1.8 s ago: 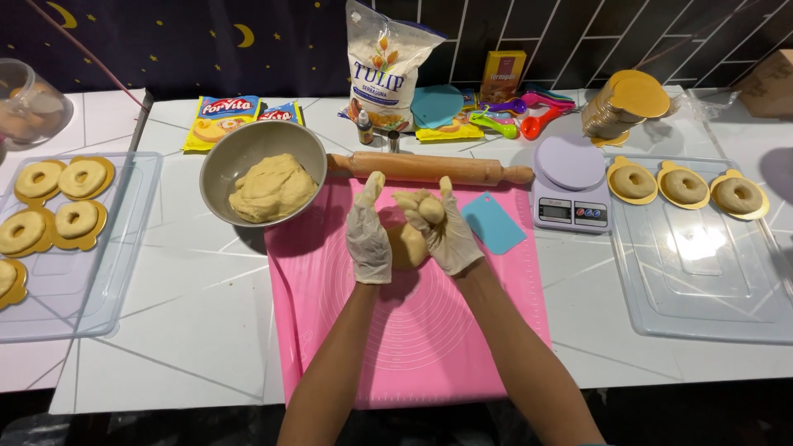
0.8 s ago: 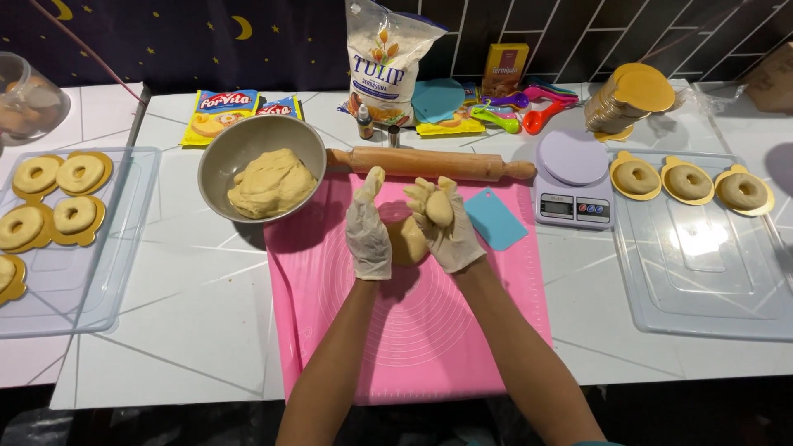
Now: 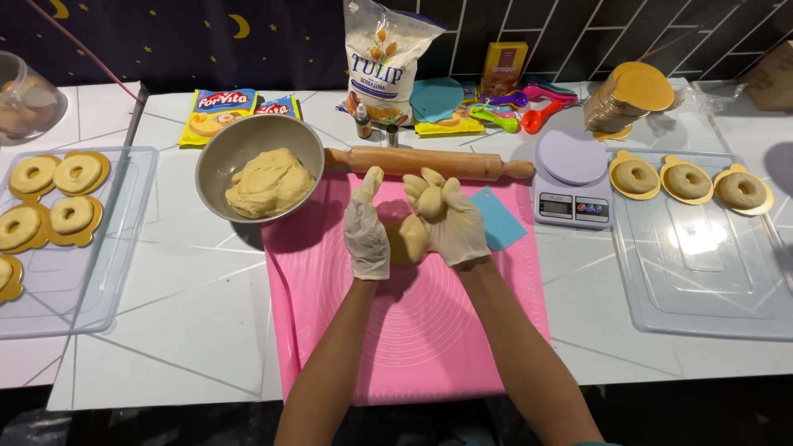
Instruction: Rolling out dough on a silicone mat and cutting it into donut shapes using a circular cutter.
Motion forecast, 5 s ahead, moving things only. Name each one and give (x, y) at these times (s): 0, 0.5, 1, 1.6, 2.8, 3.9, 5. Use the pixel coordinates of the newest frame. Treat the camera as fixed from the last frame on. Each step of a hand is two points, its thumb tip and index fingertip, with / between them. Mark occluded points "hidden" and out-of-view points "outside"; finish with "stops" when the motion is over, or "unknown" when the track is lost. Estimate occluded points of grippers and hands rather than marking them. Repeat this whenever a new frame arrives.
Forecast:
small ball of dough: (430, 202) (441, 221) (429, 202) (446, 226) (450, 227) stops
right hand: (452, 180)/(431, 171) (464, 183)/(432, 190) (448, 179)/(421, 175) (473, 178)/(444, 206) (481, 180)/(442, 215) (485, 185)/(461, 227) (491, 184)/(438, 222)

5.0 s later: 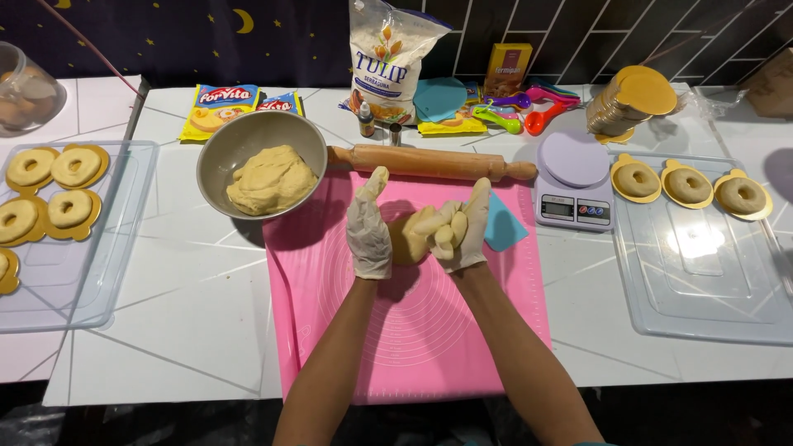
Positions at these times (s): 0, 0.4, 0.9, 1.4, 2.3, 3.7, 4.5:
small ball of dough: (457, 227) (453, 201) (447, 223) (448, 221) (441, 218) (451, 216) (449, 217)
right hand: (494, 186)/(441, 223) (464, 177)/(433, 173) (472, 183)/(421, 189) (476, 188)/(432, 217) (474, 182)/(445, 188) (461, 186)/(443, 200) (472, 183)/(441, 200)

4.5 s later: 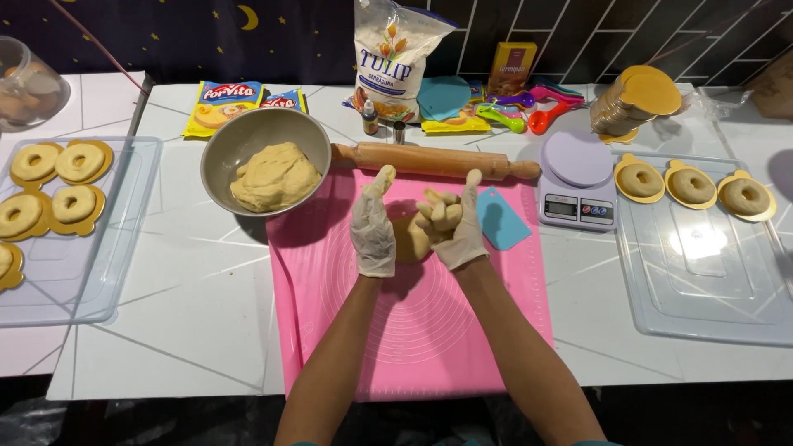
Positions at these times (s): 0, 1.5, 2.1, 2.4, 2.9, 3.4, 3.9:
small ball of dough: (451, 214) (457, 214) (394, 224) (398, 227) (387, 223) stops
left hand: (374, 190)/(388, 171) (389, 191)/(393, 174) (353, 189)/(409, 167) (349, 189)/(413, 167) (342, 188)/(398, 164) (338, 189)/(392, 164) (346, 185)/(402, 166)
right hand: (475, 181)/(443, 198) (479, 177)/(452, 197) (435, 191)/(432, 184) (465, 187)/(472, 174) (553, 130)/(537, 140) (673, 105)/(657, 118) (678, 109)/(665, 114)

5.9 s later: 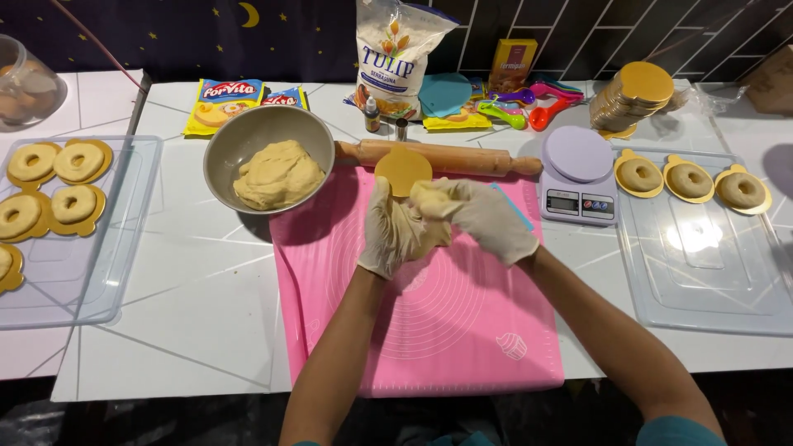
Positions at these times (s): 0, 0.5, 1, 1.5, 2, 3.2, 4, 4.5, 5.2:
small ball of dough: (429, 202) (418, 192) (419, 188) (409, 189) (411, 190) (412, 190) (408, 202) (412, 200) (419, 197)
round gold cardboard base with tab: (404, 172) (414, 191) (416, 193) (405, 193) (409, 193) (411, 196) (407, 206) (406, 210) (419, 203)
left hand: (379, 178)/(409, 164) (389, 183)/(419, 173) (392, 183)/(420, 174) (391, 184)/(415, 175) (378, 195)/(403, 184) (380, 187)/(411, 172) (387, 190)/(417, 175) (399, 196)/(424, 177) (392, 190)/(423, 178)
right hand: (423, 207)/(415, 191) (416, 199)/(411, 174) (438, 122)/(441, 91) (385, 245)/(407, 171) (412, 206)/(400, 169) (394, 196)/(400, 187) (392, 228)/(398, 186) (389, 234)/(394, 181) (427, 199)/(422, 170)

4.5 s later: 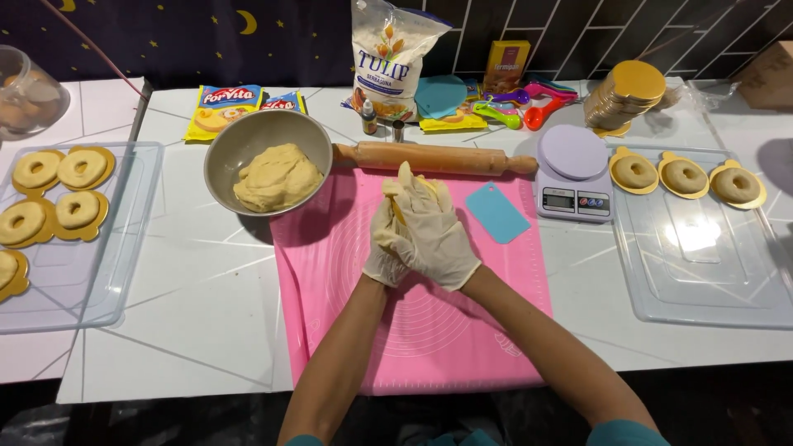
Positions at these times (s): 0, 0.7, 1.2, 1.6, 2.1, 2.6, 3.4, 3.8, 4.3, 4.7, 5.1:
round gold cardboard base with tab: (401, 211) (415, 203) (410, 203) (413, 199) (411, 202) stops
left hand: (395, 197)/(419, 179) (389, 191)/(419, 180) (383, 189)/(416, 179) (386, 188)/(419, 178) (384, 185)/(415, 173) (386, 186)/(416, 175) (391, 192)/(414, 179) (384, 188)/(406, 174) (390, 186)/(417, 173) stops
right hand: (386, 235)/(390, 183) (423, 200)/(417, 172) (393, 220)/(392, 176) (393, 234)/(399, 185) (423, 211)/(429, 177) (404, 228)/(400, 191) (435, 189)/(409, 173) (426, 223)/(419, 193) (411, 221)/(399, 176) (398, 225)/(392, 183) (404, 239)/(399, 189)

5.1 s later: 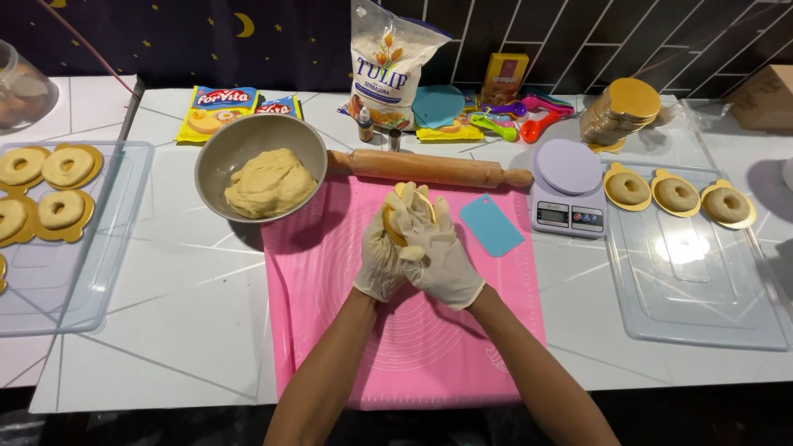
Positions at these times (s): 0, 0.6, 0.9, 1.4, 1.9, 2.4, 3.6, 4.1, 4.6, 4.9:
small ball of dough: (405, 217) (408, 216) (403, 216) (399, 222) (402, 218) (395, 221) (402, 225) (400, 217) (383, 211) (374, 209)
round gold cardboard base with tab: (404, 219) (406, 219) (403, 221) (397, 223) (401, 221) (395, 223) (400, 227) (400, 219) (382, 215) (374, 211)
left hand: (389, 195)/(410, 183) (383, 198)/(409, 188) (388, 203)/(410, 186) (387, 193)/(415, 182) (375, 203)/(401, 188) (376, 196)/(401, 186) (386, 205)/(408, 191) (376, 199)/(401, 187) (371, 196)/(397, 185) (344, 196)/(366, 178)
right hand: (398, 252)/(394, 200) (429, 221)/(426, 204) (414, 235)/(403, 211) (380, 252)/(378, 201) (436, 241)/(427, 200) (403, 245)/(391, 205) (411, 228)/(391, 207) (441, 195)/(412, 179) (381, 233)/(374, 198) (439, 169)/(443, 174)

